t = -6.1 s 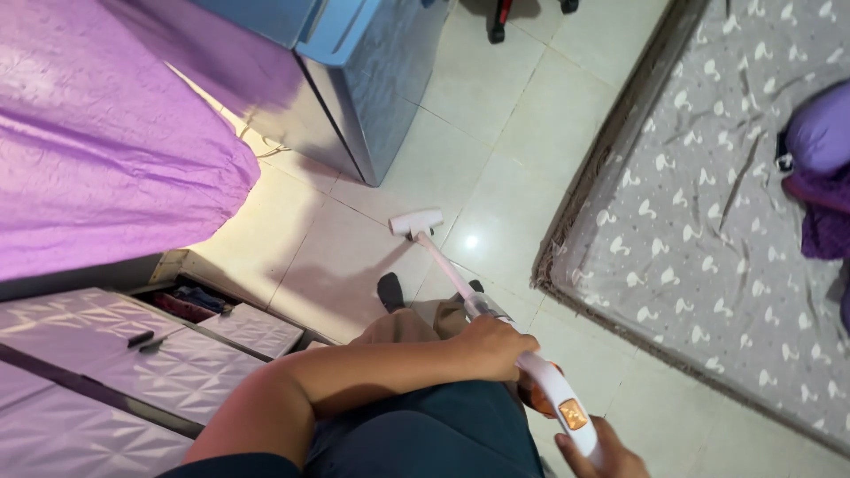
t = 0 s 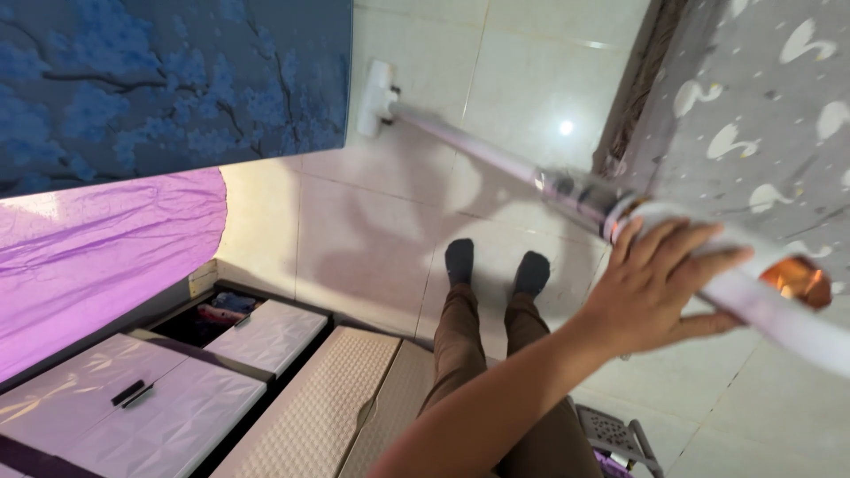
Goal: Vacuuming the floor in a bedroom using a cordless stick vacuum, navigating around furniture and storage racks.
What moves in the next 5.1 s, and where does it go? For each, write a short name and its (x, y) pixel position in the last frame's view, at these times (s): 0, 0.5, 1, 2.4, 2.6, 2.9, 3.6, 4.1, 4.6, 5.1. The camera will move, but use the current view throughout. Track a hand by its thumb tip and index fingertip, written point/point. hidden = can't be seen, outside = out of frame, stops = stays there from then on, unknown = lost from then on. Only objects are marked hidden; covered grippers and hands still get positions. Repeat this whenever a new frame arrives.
white cordless stick vacuum: (584, 199) (758, 477) (590, 398) (362, 390) (386, 336) (328, 241) (330, 267) (412, 348) (386, 351) (363, 170)
left hand: (746, 322)/(740, 249) outside outside outside outside (368, 387)/(383, 361) (376, 400)/(402, 390) outside outside (413, 263)/(450, 246)

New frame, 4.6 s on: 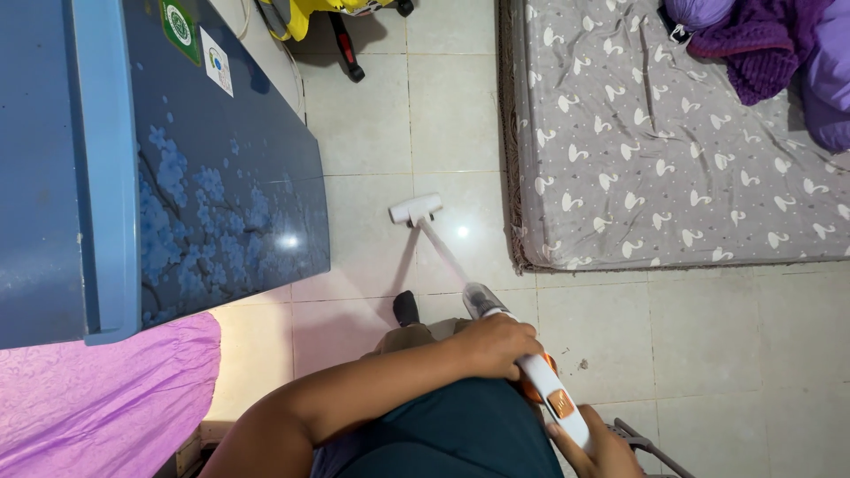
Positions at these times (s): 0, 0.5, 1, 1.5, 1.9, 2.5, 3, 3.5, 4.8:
white cordless stick vacuum: (482, 301) (445, 221) (455, 199) (523, 182) (523, 173) (466, 160) (533, 185) (512, 175) (553, 189)
left hand: (516, 373)/(537, 360) (469, 268)/(485, 253) (469, 243)/(488, 227) (566, 217)/(576, 197) (578, 200)/(588, 171) (512, 191)/(513, 163) (618, 210)/(611, 182) (573, 189)/(569, 160) (637, 191)/(618, 164)
right hand: (552, 425)/(566, 422) (483, 306)/(501, 309) (492, 279)/(510, 284) (624, 238)/(630, 237) (638, 212)/(651, 211) (558, 205)/(568, 203) (673, 215)/(666, 204) (631, 193)/(638, 189) (699, 184)/(686, 175)

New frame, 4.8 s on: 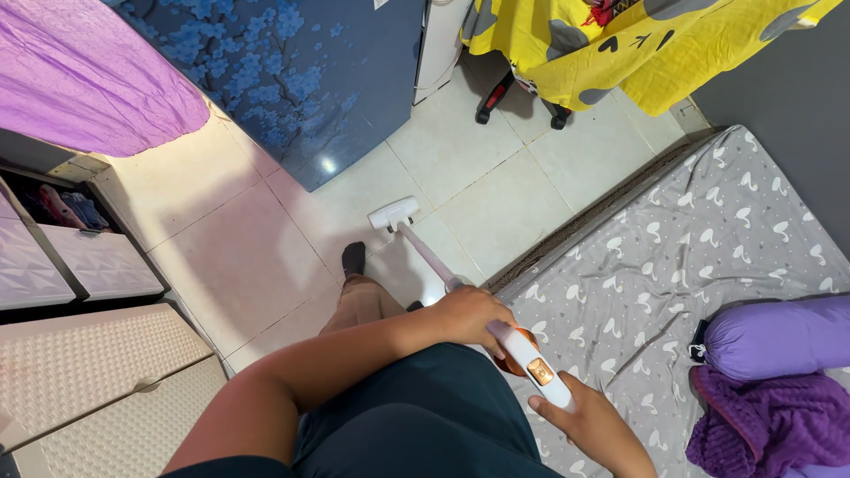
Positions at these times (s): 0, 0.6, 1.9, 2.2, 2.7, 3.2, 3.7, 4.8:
white cordless stick vacuum: (457, 287) (439, 264) (429, 267) (437, 282) (423, 263) (400, 242) (379, 296) (351, 305)
left hand: (501, 358)/(516, 328) (476, 319)/(495, 298) (466, 324)/(482, 300) (484, 349)/(497, 316) (467, 314)/(481, 293) (445, 287)/(455, 267) (436, 365)/(446, 335) (368, 356)/(401, 343)
right hand: (533, 397)/(539, 387) (496, 359)/(511, 364) (490, 361)/(496, 352) (513, 386)/(518, 370) (488, 352)/(505, 358) (457, 324)/(473, 327) (446, 409)/(464, 390) (378, 419)/(397, 419)

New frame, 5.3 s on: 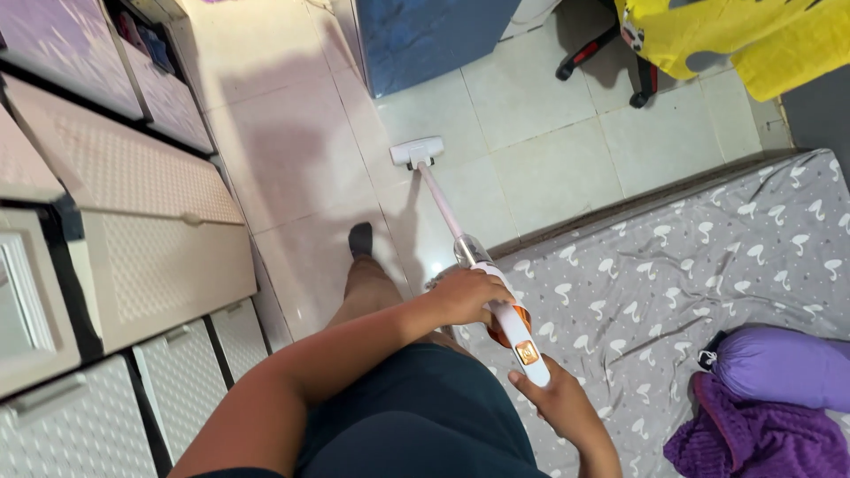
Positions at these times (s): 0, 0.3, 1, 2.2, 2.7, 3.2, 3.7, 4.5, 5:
white cordless stick vacuum: (471, 252) (489, 323) (465, 289) (454, 313) (471, 342) (440, 305) (412, 266) (476, 364) (450, 335)
left hand: (492, 320)/(512, 304) (524, 413)/(538, 383) (490, 345)/(506, 326) (505, 380)/(514, 355) (510, 412)/(517, 387) (469, 364)/(485, 345) (447, 310)/(458, 290) (522, 446)/(523, 429) (494, 402)/(505, 380)
right hand: (511, 370)/(519, 372) (552, 462)/(557, 442) (510, 399)/(531, 407) (535, 434)/(553, 441) (553, 466)/(564, 465) (505, 418)/(508, 414) (473, 365)/(485, 362) outside (533, 456)/(544, 457)

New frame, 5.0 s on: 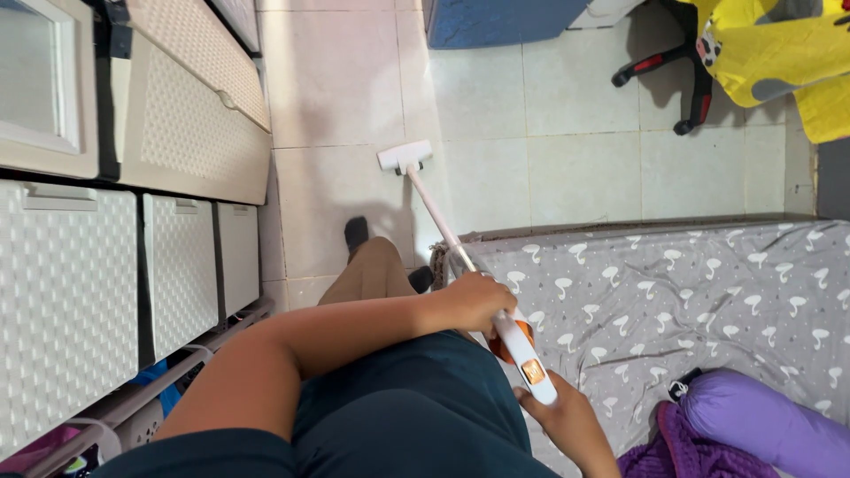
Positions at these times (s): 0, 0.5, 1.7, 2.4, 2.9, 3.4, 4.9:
white cordless stick vacuum: (464, 262) (413, 196) (407, 235) (456, 354) (449, 346) (451, 339) (382, 311)
left hand: (488, 337)/(504, 319) (434, 261)/(450, 230) (422, 299)/(444, 268) (494, 443)/(497, 413) (490, 430)/(491, 401) (497, 426)/(493, 392) (442, 347)/(446, 324)
right hand: (518, 387)/(527, 394) (437, 306)/(452, 308) (440, 357)/(445, 348) outside (524, 477)/(531, 449) (526, 463)/(537, 439) (473, 404)/(475, 375)

